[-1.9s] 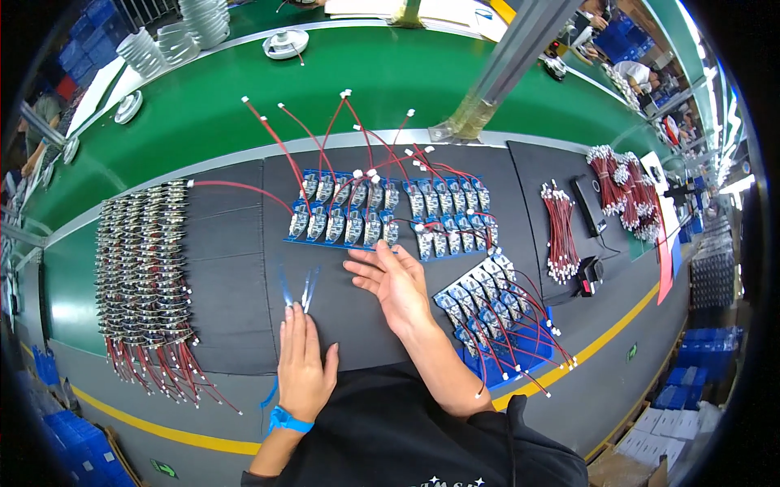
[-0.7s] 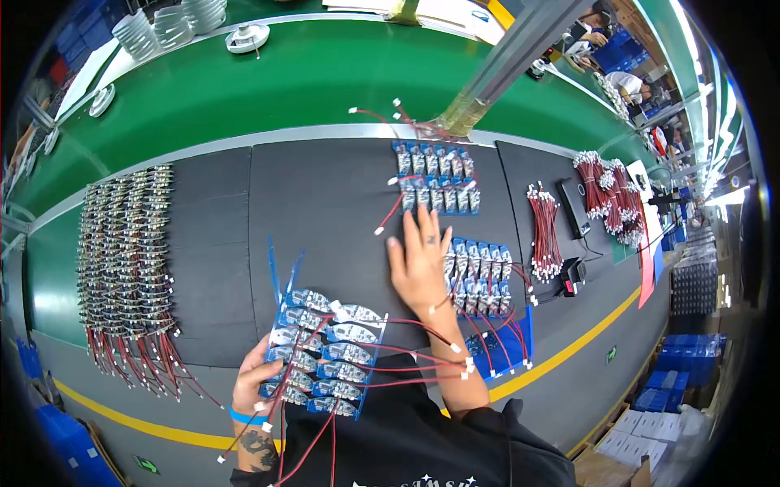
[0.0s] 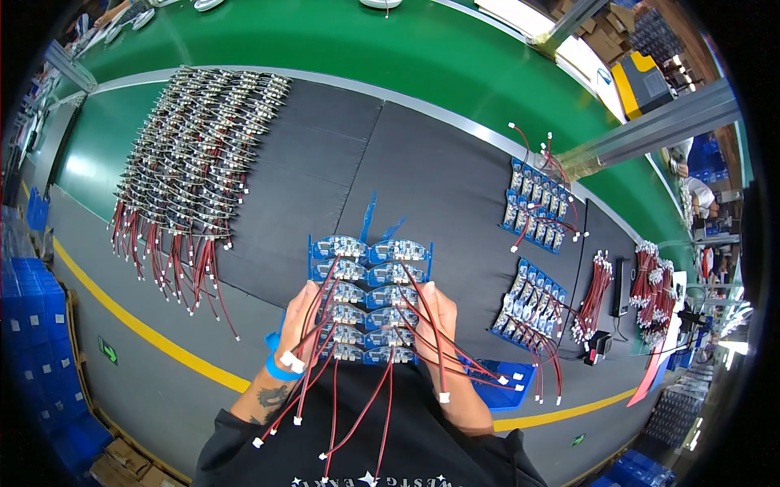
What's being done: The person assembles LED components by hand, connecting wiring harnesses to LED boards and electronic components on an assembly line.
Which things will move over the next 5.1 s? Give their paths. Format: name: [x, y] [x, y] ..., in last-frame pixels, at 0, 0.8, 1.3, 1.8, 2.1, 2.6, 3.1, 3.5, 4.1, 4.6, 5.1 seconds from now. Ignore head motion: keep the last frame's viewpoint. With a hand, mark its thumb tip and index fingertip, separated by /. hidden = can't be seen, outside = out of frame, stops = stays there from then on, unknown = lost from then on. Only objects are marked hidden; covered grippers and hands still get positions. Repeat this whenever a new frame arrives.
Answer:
blue circuit board panel with red wires: [369, 301] [319, 298] [307, 288] [287, 273] [265, 297] [322, 309] [277, 336] [259, 321] [233, 329] [282, 323] [267, 331]
stack of small wired circuit boards: hidden hidden hidden hidden hidden hidden [312, 245] [326, 184] [313, 192] stops
bunch of blue scrap strips: [378, 225] [378, 225] [378, 225] [378, 225] [376, 229] [382, 210] [329, 236] stops
left hand: [307, 284]/[338, 282] [286, 281]/[320, 276] [273, 270]/[314, 261] [248, 264]/[306, 259] [233, 291]/[267, 280] [289, 286]/[324, 281] [243, 292]/[279, 309] [233, 300]/[242, 308] [202, 288]/[218, 300] [265, 291]/[270, 290] [240, 286]/[258, 304]
right hand: [426, 285]/[396, 292] [479, 252]/[458, 265] [543, 319]/[534, 289] [356, 329]/[391, 275] [367, 306]/[387, 251] [395, 236]/[398, 219] [341, 253]/[336, 241] [333, 219]/[338, 199] [345, 215]/[342, 205] [303, 317]/[295, 306] [328, 272]/[322, 260]

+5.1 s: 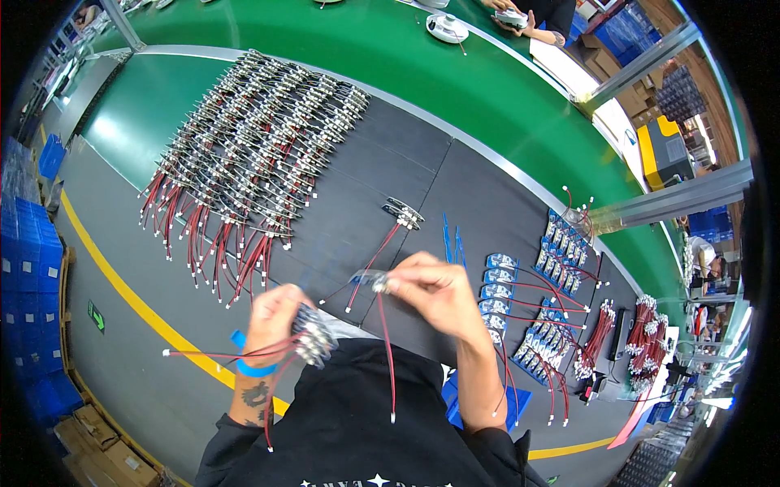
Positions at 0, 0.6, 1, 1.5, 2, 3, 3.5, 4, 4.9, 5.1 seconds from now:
blue circuit board panel with red wires: [314, 336] [345, 326] [325, 342] [326, 326] [315, 352] [375, 349] [367, 358] hidden hidden hidden
stack of small wired circuit boards: [403, 213] [403, 213] [403, 213] [399, 221] [396, 227] stops
thin blue panel edge strip: [344, 270] [356, 267] [346, 273] [311, 248] [330, 260] [372, 284] [346, 283] [259, 271] [493, 239] [493, 239]
left hand: [294, 287]/[307, 307] [334, 291]/[346, 304] [303, 302]/[316, 326] [294, 305]/[304, 325] [289, 326]/[315, 342] [369, 360]/[349, 368] [350, 361]/[336, 392] [306, 334]/[308, 366] [379, 274]/[369, 261] [372, 266]/[365, 260]
right hand: [390, 288]/[386, 276] [366, 322]/[363, 313] [387, 301]/[382, 293] [398, 253]/[404, 237] [386, 311]/[384, 299] [393, 348]/[387, 337] [384, 361]/[373, 348] [394, 295]/[392, 283] [437, 228]/[440, 209] [411, 220]/[406, 205]

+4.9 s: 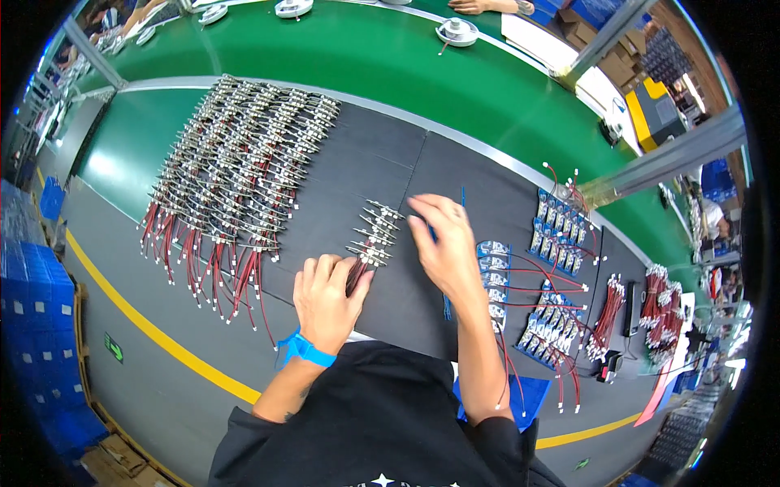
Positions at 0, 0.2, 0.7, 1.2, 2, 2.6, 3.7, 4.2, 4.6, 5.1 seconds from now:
row of six wired circuit boards: [494, 282] [494, 282] [494, 282] [494, 282] [494, 282] [494, 282] [466, 295] [433, 315] stops
stack of small wired circuit boards: [377, 234] [375, 234] [367, 223] [363, 173] [356, 126] stops
left hand: [367, 277]/[355, 265] [360, 269]/[352, 264] [353, 250]/[346, 255] [352, 195]/[344, 201] [344, 144]/[337, 148] [348, 140]/[338, 145] [448, 317]/[448, 289] [414, 298]/[418, 311] [421, 308]/[430, 305] [417, 305]/[414, 316]
right hand: [418, 224]/[419, 204] [393, 219]/[387, 205] [387, 215]/[380, 203] [390, 262]/[393, 240] [390, 259]/[390, 243] [442, 369]/[444, 359] [480, 345]/[498, 326] [410, 372]/[425, 370] [415, 386]/[419, 388] [427, 360]/[436, 371]

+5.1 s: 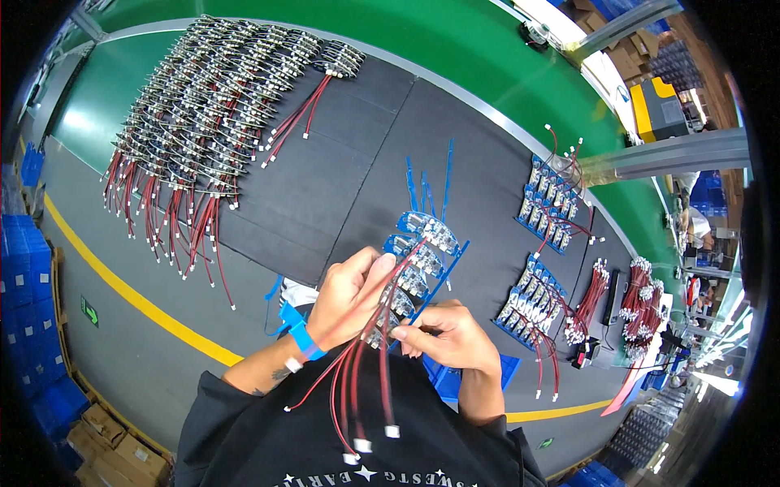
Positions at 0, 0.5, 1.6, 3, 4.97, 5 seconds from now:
row of six wired circuit boards: [411, 278] [405, 291] [400, 300] [378, 200] [366, 220] [366, 220]
thin blue panel edge strip: [433, 292] [425, 306] [416, 329] [462, 283] [373, 368] [372, 368]
left hand: [390, 265]/[386, 278] [383, 262]/[397, 272] [400, 266]/[414, 278] [391, 180]/[382, 171] [391, 269]/[382, 304] [392, 267]/[383, 307]
right hand: [398, 330]/[407, 343] [395, 337]/[398, 341] [401, 347]/[396, 346] [465, 277]/[454, 283] [392, 358]/[388, 358] [392, 358]/[388, 358]

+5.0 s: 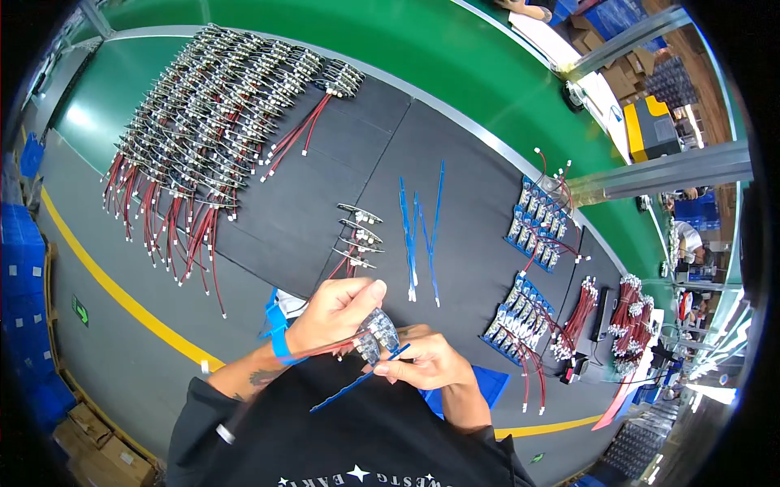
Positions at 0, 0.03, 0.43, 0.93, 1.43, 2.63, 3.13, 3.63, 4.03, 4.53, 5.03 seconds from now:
row of six wired circuit boards: [358, 237] [358, 237] [358, 237] [358, 237] [358, 237] [347, 249] [337, 253] [337, 256] [338, 253] [336, 254] [342, 252]
thin blue panel edge strip: [361, 379] [360, 379] [362, 385] [436, 266] [443, 248] stops
left hand: [380, 284]/[370, 317] [381, 282]/[371, 320] [377, 277]/[375, 319] [332, 259]/[325, 283] [380, 281]/[366, 270] [351, 296]/[332, 278] [315, 276]/[312, 268] [320, 281]/[314, 276] stops
right hand: [379, 370]/[376, 369] [380, 369]/[376, 370] [378, 371]/[369, 374] [446, 244]/[454, 257] [375, 295]/[377, 272] [373, 245]/[366, 225] [371, 250]/[370, 236] [359, 264]/[368, 263] [374, 243]/[373, 229] [358, 318]/[357, 315] [272, 333]/[262, 320]

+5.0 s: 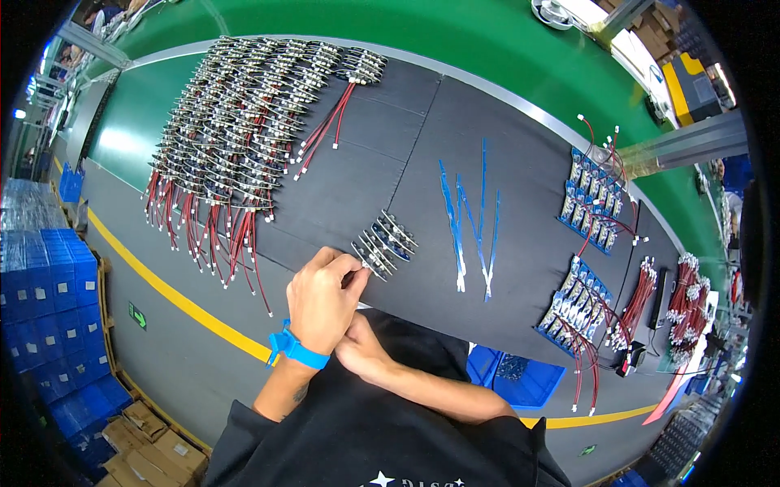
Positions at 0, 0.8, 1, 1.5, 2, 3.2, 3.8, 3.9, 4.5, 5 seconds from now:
row of six wired circuit boards: [384, 245] [378, 245] [375, 238] [372, 239] [380, 245] [349, 106] stops
blue circuit board panel with red wires: [575, 308] [575, 308] [575, 308] [575, 308] [575, 308] [575, 308] [575, 308] [575, 308] [570, 312] [565, 347]
left hand: [362, 272]/[356, 269] [350, 265]/[348, 257] [352, 265]/[353, 253] [353, 270]/[352, 261] [355, 266]/[354, 258] [332, 129]/[328, 127] [342, 138]/[334, 133] [353, 174]/[346, 159] [436, 291]/[448, 268] [444, 337]/[458, 321]
right hand: [320, 328]/[310, 315] [405, 256]/[405, 234] [372, 267]/[379, 254] [368, 265]/[375, 262] [407, 241]/[410, 223] [390, 118]/[389, 110] [391, 160]/[387, 137] [403, 232]/[403, 203] [570, 361]/[549, 372] [554, 391]/[548, 385]

